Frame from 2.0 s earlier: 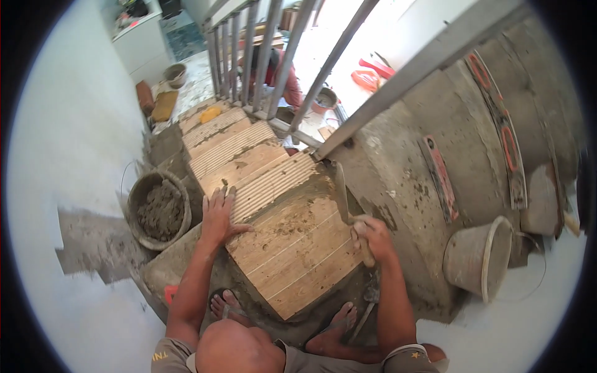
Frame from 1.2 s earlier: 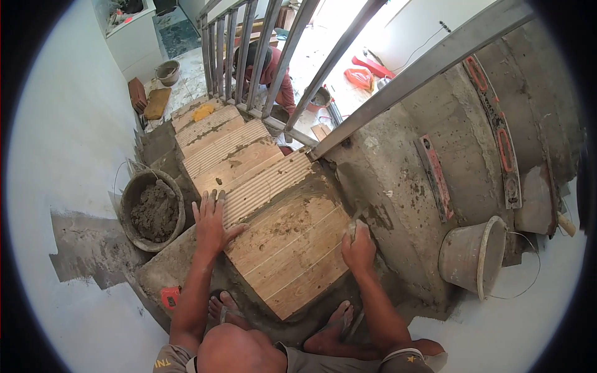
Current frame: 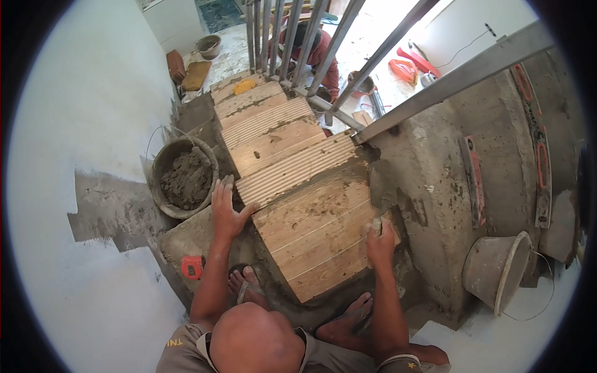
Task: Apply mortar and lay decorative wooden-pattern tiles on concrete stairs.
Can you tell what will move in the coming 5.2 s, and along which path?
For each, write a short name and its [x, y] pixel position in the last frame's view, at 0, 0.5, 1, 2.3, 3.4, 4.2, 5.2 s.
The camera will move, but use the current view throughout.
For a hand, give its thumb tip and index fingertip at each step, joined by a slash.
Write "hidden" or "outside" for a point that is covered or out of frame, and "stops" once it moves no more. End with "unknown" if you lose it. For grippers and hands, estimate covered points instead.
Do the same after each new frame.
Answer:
mortar-covered steel trowel: [381, 194] [334, 202] [334, 226] [320, 127] [327, 115] [304, 139] [260, 146]
left hand: [256, 204]/[230, 184] [266, 172]/[260, 164] [275, 168]/[271, 170] [298, 173]/[293, 166] [254, 194]/[235, 178] [257, 200]/[237, 184] [250, 202]/[230, 190]
right hand: [370, 224]/[376, 219] [335, 233]/[339, 234] [340, 264]/[347, 255] [346, 135]/[351, 133] [348, 121]/[350, 119] [327, 139]/[331, 133] [280, 180]/[283, 161]

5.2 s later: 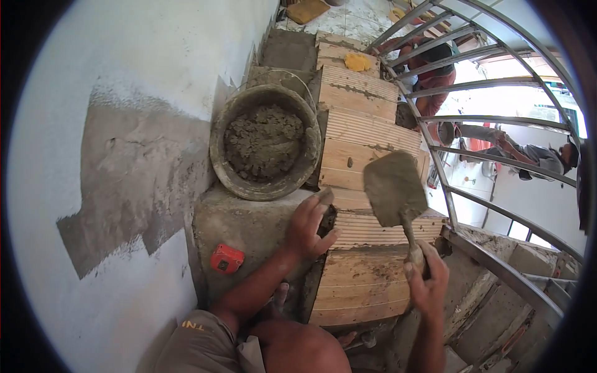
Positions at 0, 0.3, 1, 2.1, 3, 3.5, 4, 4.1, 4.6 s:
mortar-covered steel trowel: [399, 203] [334, 174] [413, 257] [366, 347] [373, 356] stops
left hand: [336, 230]/[324, 204] [337, 224]/[332, 204] [336, 218]/[328, 197] [382, 225]/[393, 192] [392, 241]/[404, 196] [403, 240]/[403, 195] [405, 237]/[402, 191] [407, 237]/[403, 192] [397, 228]/[396, 195]
right hand: [404, 265]/[414, 244] [313, 238]/[334, 220] [395, 297]/[406, 287] [351, 342]/[357, 342] [359, 290]/[386, 276] [364, 282]/[390, 267] [367, 275]/[393, 260] [368, 274]/[394, 259] [327, 302]/[353, 286]

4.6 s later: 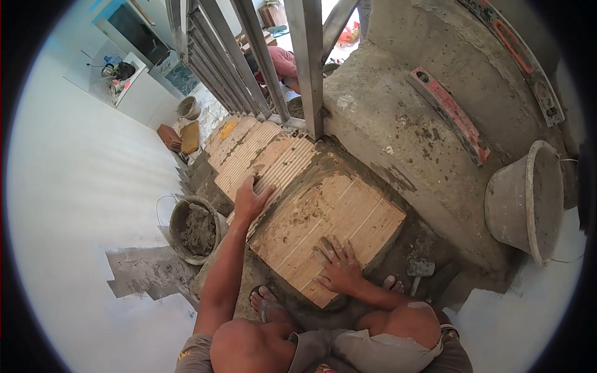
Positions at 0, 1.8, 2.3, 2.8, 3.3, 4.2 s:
red tape measure: [223, 303] [223, 303] [223, 303] [224, 301] [303, 257] [343, 252]
left hand: [275, 187]/[256, 175] [229, 255]/[215, 252] [235, 252]/[213, 248] [236, 299]/[218, 295] [308, 275]/[302, 237] [335, 259]/[327, 241]
right hand: [315, 278]/[316, 249] [330, 263]/[332, 236] [344, 256]/[345, 234] [336, 252]/[339, 231] [327, 248]/[307, 250] [338, 254]/[338, 233]

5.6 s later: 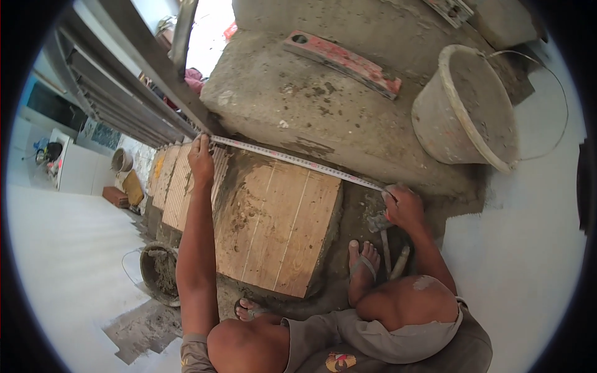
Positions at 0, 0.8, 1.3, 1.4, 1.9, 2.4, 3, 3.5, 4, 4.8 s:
red tape measure: [390, 213] [384, 214] [377, 213] [377, 213] [374, 210] [376, 206] [380, 220] [380, 219] [379, 212] [383, 210]
left hand: [203, 136]/[208, 135] [211, 142]/[201, 136] [209, 142]/[199, 139] [209, 142]/[199, 140] [206, 142]/[196, 137] [208, 141]/[199, 137] [210, 154]/[205, 152] [219, 150]/[212, 148] [215, 149]/[208, 145] [211, 147]/[207, 144]
right hand: [385, 195]/[388, 195] [379, 194]/[383, 194] [374, 194]/[376, 193] [373, 194]/[375, 193] [368, 189]/[369, 191] [370, 187]/[371, 187] [369, 200]/[374, 201] [370, 199]/[376, 203] [369, 194]/[374, 196] [370, 194]/[375, 195]

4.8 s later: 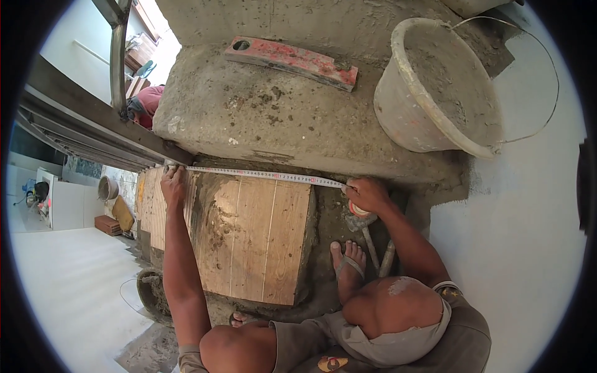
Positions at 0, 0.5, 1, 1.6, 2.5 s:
red tape measure: [360, 207] [360, 209] [362, 207] [364, 218] [239, 229]
left hand: [181, 167]/[178, 164] [184, 168]/[183, 166] [188, 165]/[185, 164] [176, 186]/[175, 182] [184, 290]/[180, 292]
right hand: [345, 191]/[352, 191] [347, 192]/[355, 194] [348, 190]/[357, 192] [347, 203]/[353, 203] [208, 213]/[220, 220]

